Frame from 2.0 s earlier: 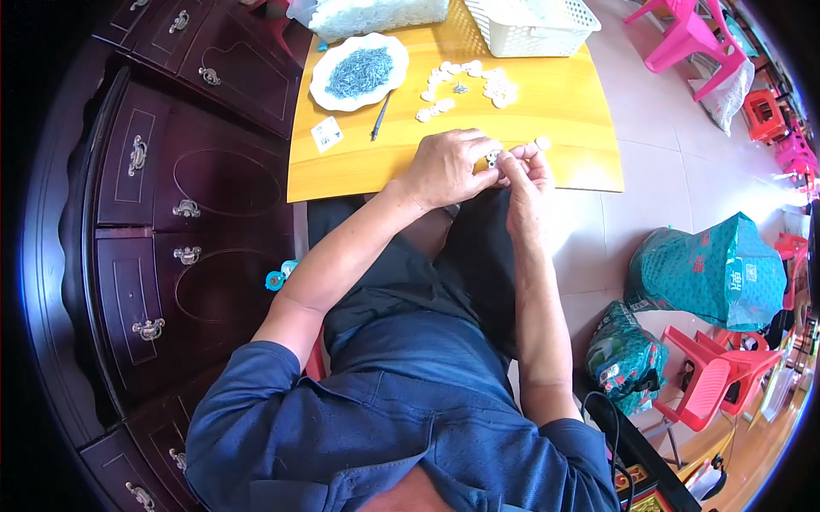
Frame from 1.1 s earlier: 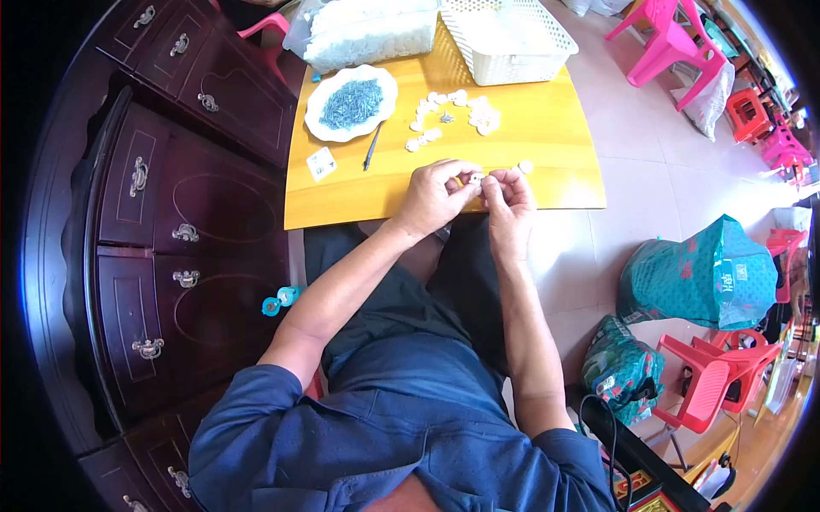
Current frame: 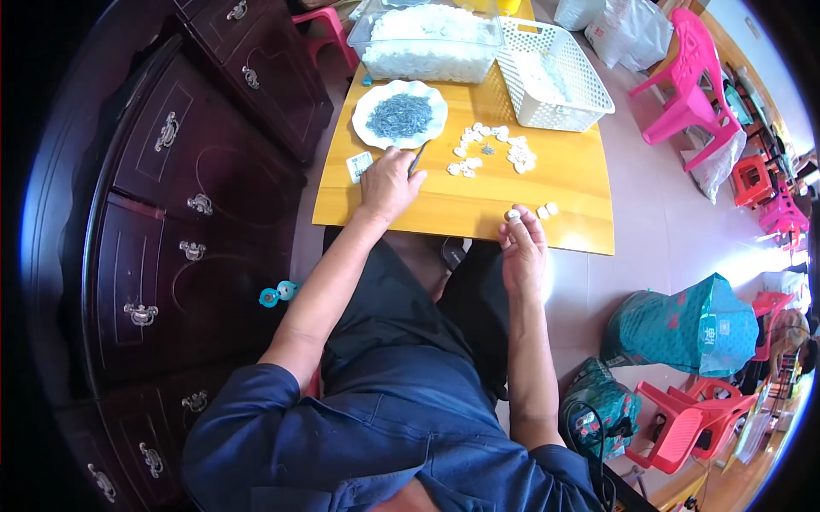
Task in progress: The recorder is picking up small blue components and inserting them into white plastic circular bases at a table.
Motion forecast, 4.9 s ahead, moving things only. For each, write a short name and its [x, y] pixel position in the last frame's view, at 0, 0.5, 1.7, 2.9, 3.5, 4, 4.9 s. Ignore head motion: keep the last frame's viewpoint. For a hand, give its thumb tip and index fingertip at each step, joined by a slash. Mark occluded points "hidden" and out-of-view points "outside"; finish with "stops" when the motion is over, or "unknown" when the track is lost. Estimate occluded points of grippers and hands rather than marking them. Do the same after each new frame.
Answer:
thin black pointed tool: [418, 157] [457, 193] [491, 226] [498, 214] hidden hidden hidden
left hand: [424, 172]/[415, 158] [437, 200]/[434, 197] [479, 221]/[489, 219] [486, 209]/[493, 208] [497, 206]/[496, 207] [500, 209]/[501, 208] [507, 210]/[509, 210]

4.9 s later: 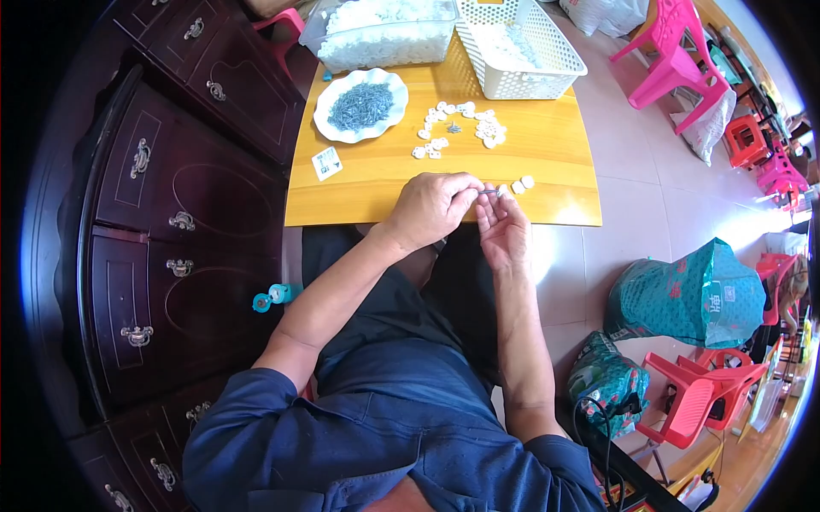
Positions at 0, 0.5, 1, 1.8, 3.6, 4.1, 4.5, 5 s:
thin black pointed tool: hidden [478, 201] [413, 166] [409, 176] [409, 176] [409, 176] [409, 176] [413, 171]
round white plastic base: [502, 189] [501, 190] [496, 188] [469, 199] [493, 195] stops
left hand: [475, 189]/[479, 188] [465, 191]/[469, 189] [406, 184]/[410, 165] [464, 203]/[474, 193] [483, 193]/[486, 187] [481, 194]/[487, 191] [479, 189]/[491, 190] [449, 179]/[444, 162]
right hand: [506, 194]/[497, 188] [505, 194]/[498, 188] [501, 193]/[498, 186] [476, 204]/[475, 200] [494, 196]/[490, 196] [489, 200]/[482, 209] [492, 196]/[482, 193] [501, 193]/[493, 193]

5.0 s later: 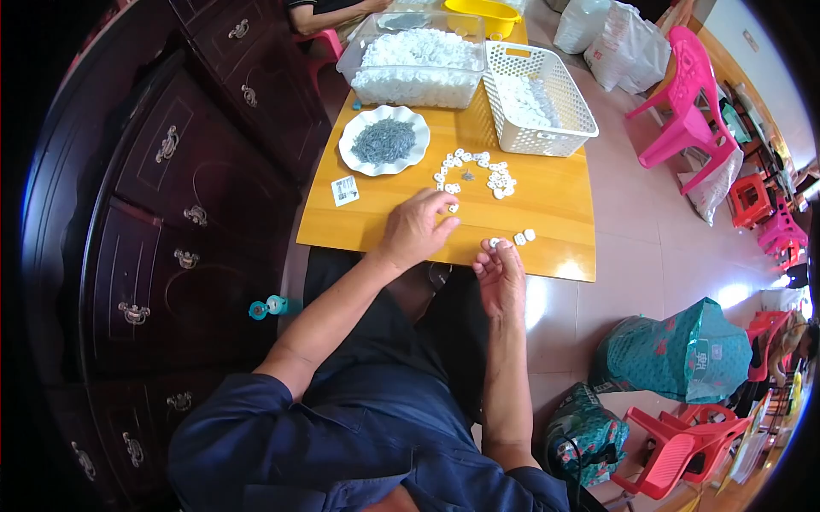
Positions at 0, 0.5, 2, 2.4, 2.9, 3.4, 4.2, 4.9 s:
thin black pointed tool: [425, 211] [430, 206] [485, 246] [482, 239] [404, 202] [396, 207] stops
round white plastic base: [495, 243] [503, 240] [499, 240] [498, 240] [496, 243] [457, 254] [460, 236] [462, 222]
left hand: [458, 223]/[454, 207] [422, 214]/[412, 213] [474, 242]/[476, 239] [471, 237]/[470, 236] [395, 213]/[399, 199] [460, 264]/[466, 250] [452, 236]/[450, 226] [451, 260]/[457, 258]
right hand: [504, 242]/[497, 241] [508, 243]/[502, 240] [505, 242]/[500, 236] [506, 241]/[501, 234] [504, 241]/[497, 236] [468, 251]/[472, 237] [483, 248]/[491, 244] [462, 259]/[469, 246]

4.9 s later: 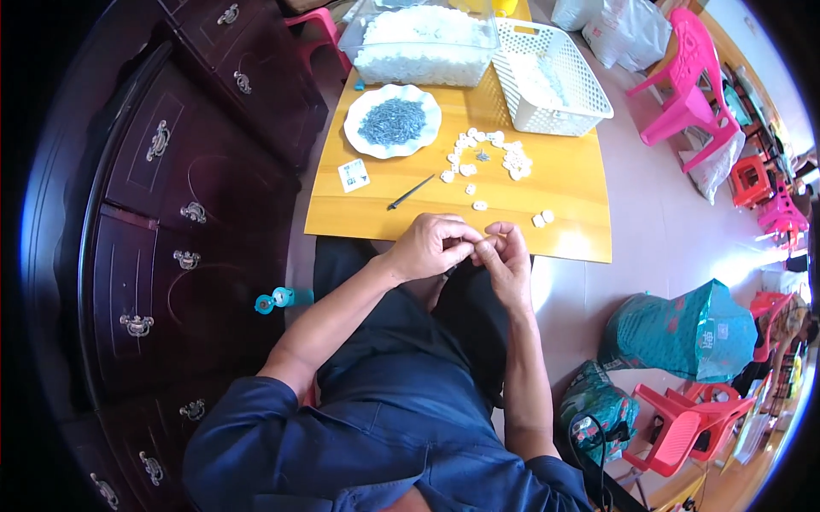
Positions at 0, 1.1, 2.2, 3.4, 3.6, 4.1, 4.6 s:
round white plastic base: [470, 189] hidden [477, 231] [475, 231] [475, 232] [488, 228] [502, 225]
left hand: [471, 245]/[477, 242] [436, 210]/[436, 210] [468, 225]/[466, 224] [466, 227]/[464, 225] [467, 228]/[465, 225] [468, 231]/[465, 228] [467, 209]/[471, 196]
right hand: [481, 243]/[487, 229] [475, 190]/[481, 185] [482, 235]/[483, 226] [480, 234]/[480, 228] [478, 235]/[480, 230] [479, 237]/[480, 233] [505, 225]/[509, 220]

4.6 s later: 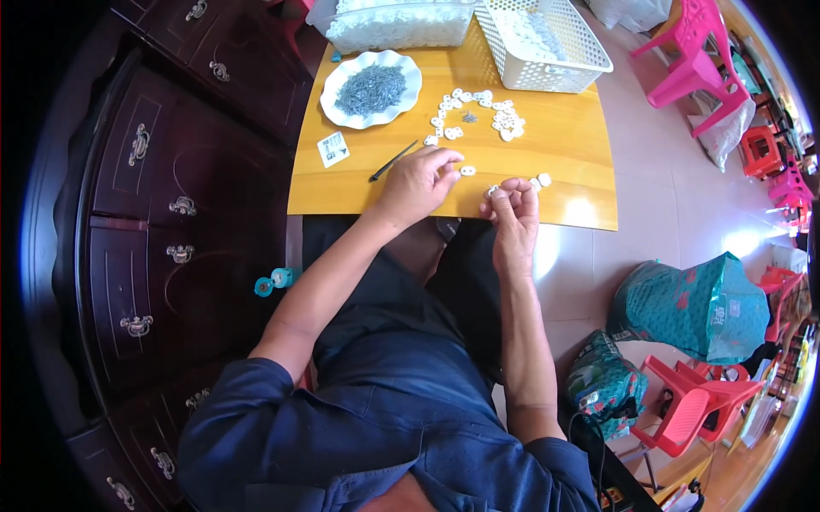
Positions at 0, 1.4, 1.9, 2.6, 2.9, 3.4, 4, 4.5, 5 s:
round white plastic base: [468, 170] [458, 182] [467, 200] [480, 227] [456, 188] [459, 193] [456, 195] [458, 199] [465, 198]
round white plastic base: [493, 191] [493, 190] [505, 189] [490, 193] [482, 196] [472, 199] stops
left hand: [455, 175]/[459, 161] [458, 185]/[456, 173] [497, 245]/[496, 236] [476, 231]/[489, 220] [456, 196]/[461, 180] [455, 200]/[466, 182] [452, 200]/[460, 186] [453, 202]/[465, 189] [468, 218]/[476, 186]
right hand: [497, 191]/[501, 185] [498, 189]/[493, 189] [511, 191]/[504, 190] [497, 194]/[492, 193] [488, 197]/[484, 195] [477, 200]/[474, 195] [474, 200]/[471, 196] [470, 201]/[465, 196] [475, 197]/[465, 199]

